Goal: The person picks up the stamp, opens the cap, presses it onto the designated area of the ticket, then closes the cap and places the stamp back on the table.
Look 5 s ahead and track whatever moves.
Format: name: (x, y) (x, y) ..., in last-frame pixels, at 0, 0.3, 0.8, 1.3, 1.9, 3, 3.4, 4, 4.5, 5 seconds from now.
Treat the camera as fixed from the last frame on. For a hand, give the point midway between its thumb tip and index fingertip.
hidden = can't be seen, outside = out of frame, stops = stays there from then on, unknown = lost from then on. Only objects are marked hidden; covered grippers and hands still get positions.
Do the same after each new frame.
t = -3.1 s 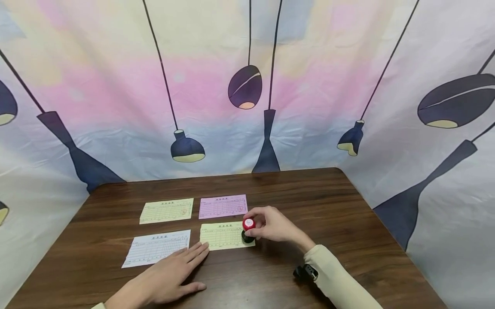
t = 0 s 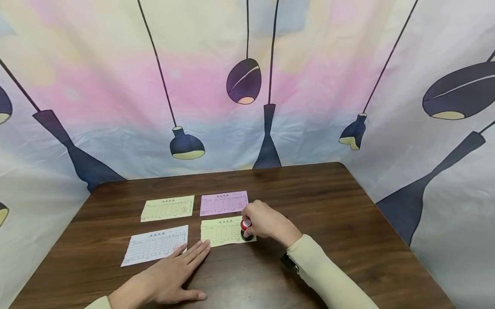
red-handled stamp with black base: (246, 229) (246, 229) (253, 214) (278, 202) (299, 191) (306, 188) (303, 187) (295, 191) (283, 199) (273, 205)
round black stamp cap: hidden hidden (281, 223) (281, 223) (281, 223) (282, 221) (281, 222) (272, 209) (253, 201) (250, 211)
left hand: (204, 271) (204, 271) (204, 272) (205, 266) (226, 243) (280, 222) (278, 225) (269, 212) (250, 203) (246, 213)
right hand: (240, 234) (240, 234) (246, 218) (272, 202) (296, 191) (304, 188) (301, 187) (293, 193) (283, 201) (275, 207)

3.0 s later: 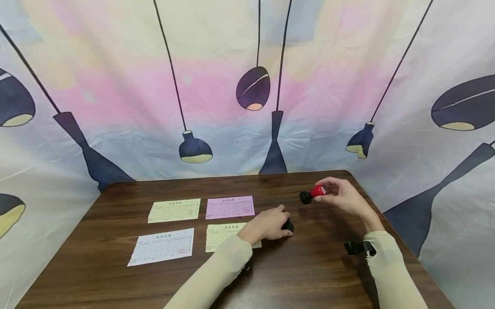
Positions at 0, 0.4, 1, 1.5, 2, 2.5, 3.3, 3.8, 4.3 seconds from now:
red-handled stamp with black base: (312, 194) (309, 193) (301, 197) (289, 204) (279, 209) (273, 213) (271, 214) (267, 212) hidden
round black stamp cap: (288, 227) (286, 227) (278, 214) (260, 204) (256, 214) (255, 216) (253, 216) (250, 214) hidden
left hand: (285, 228) (284, 231) (274, 217) (256, 207) (252, 216) (250, 218) (248, 218) (247, 216) unknown
right hand: (310, 194) (307, 192) (299, 198) (289, 206) (281, 212) (274, 216) (271, 218) (268, 212) unknown

